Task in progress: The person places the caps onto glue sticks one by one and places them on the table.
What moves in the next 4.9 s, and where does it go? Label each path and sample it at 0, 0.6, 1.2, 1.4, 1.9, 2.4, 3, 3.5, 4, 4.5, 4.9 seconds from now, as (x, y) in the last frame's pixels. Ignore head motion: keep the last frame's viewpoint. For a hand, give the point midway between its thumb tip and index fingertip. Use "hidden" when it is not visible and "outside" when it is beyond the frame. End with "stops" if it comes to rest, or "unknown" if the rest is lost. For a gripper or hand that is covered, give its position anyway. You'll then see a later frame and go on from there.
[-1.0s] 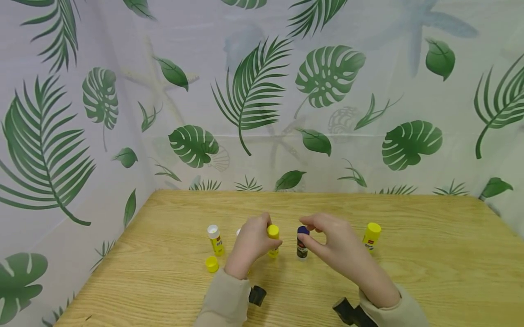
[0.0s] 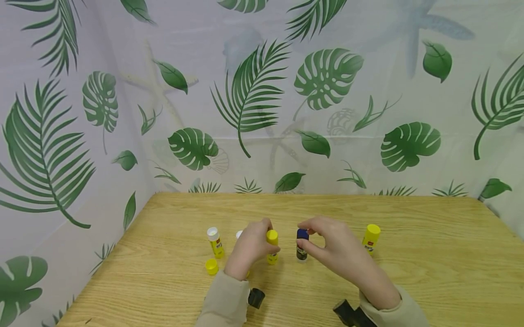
yellow glue stick: (239, 235) (239, 235) (239, 235) (239, 235) (239, 235) (245, 249) (245, 248) (244, 247) (246, 234) (244, 222) (237, 214)
left hand: (283, 235) (283, 232) (271, 225) (265, 222) (260, 229) (258, 234) (258, 237) (257, 235) (256, 226) (254, 215) (248, 204)
right hand: (301, 231) (302, 231) (301, 232) (301, 233) (300, 233) (300, 234) (300, 234) (299, 234) (299, 235) (292, 236) (271, 234)

